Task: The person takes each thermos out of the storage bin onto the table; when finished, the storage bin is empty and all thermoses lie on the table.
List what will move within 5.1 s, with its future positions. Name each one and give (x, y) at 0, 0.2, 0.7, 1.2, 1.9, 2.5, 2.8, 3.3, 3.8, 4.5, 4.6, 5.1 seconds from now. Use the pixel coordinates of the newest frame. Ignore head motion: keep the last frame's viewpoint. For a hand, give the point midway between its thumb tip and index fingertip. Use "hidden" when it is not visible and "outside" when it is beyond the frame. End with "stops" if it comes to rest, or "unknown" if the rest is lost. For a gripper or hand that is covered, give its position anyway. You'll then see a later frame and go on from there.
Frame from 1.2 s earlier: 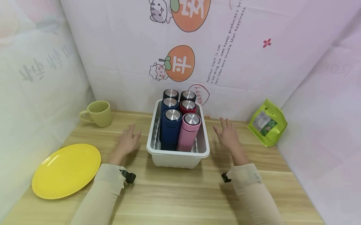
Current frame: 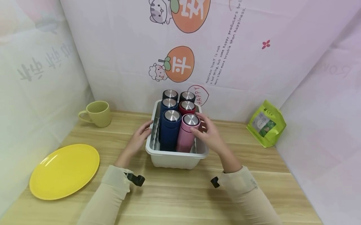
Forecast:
pink thermos: (188, 134) (188, 134) (189, 133) (196, 125) (225, 99) (242, 104) (245, 110) (248, 117) stops
right hand: (197, 121) (194, 122) (195, 120) (207, 105) (242, 72) (258, 82) (261, 89) (263, 99) (263, 101) (263, 101) (263, 101) (254, 88)

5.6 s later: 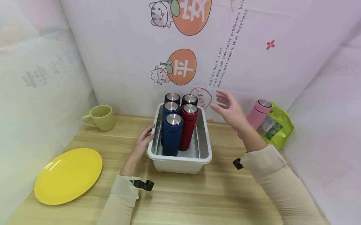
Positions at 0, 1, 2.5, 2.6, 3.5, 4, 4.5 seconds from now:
navy blue thermos: (173, 135) (172, 135) (178, 127) (182, 123) (234, 103) (241, 112) (239, 116)
right hand: (218, 98) (179, 119) (186, 104) (192, 99) (250, 75) (256, 88) (253, 97)

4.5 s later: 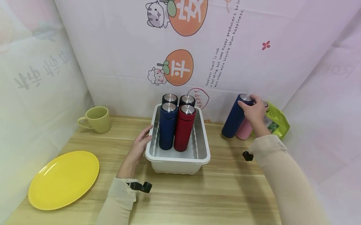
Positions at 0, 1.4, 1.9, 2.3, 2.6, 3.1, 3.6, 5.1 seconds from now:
red thermos: (184, 128) (184, 128) (184, 128) (184, 128) (184, 128) (184, 128) (185, 128) (207, 99)
right hand: (250, 97) (248, 95) (231, 92) (212, 97) (200, 104) (191, 110) (190, 111) (219, 72)

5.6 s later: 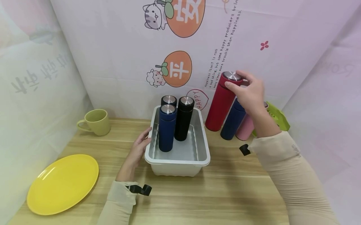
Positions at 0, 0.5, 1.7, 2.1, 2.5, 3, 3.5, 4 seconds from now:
red thermos: (223, 101) (220, 113) (215, 118) stops
right hand: (235, 76) (230, 93) (224, 100) (226, 98) (222, 91) (195, 96) (179, 104) (173, 109)

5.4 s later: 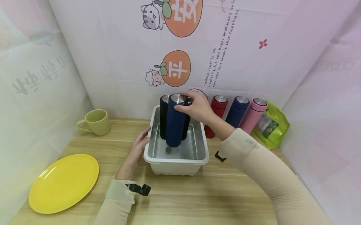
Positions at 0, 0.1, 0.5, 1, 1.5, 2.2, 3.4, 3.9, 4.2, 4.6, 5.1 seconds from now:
navy blue thermos: (176, 121) (180, 117) (199, 104) (230, 104) (247, 113) (258, 129) (260, 131) (263, 130) stops
right hand: (180, 100) (184, 95) (209, 78) (244, 76) (264, 88) (274, 108) (275, 109) (260, 95) (239, 90) (220, 90) (197, 98)

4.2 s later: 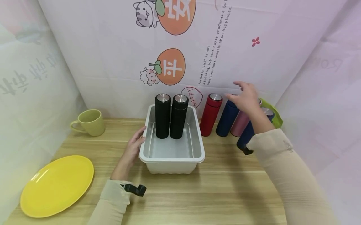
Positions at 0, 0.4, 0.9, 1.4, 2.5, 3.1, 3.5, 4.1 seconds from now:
black thermos: (178, 117) (178, 117) (178, 117) (178, 117) (182, 110) (199, 96) (219, 94) (240, 111)
right hand: (234, 88) (215, 88) (192, 96) (184, 99) (188, 89) (212, 72) (233, 68) (253, 87)

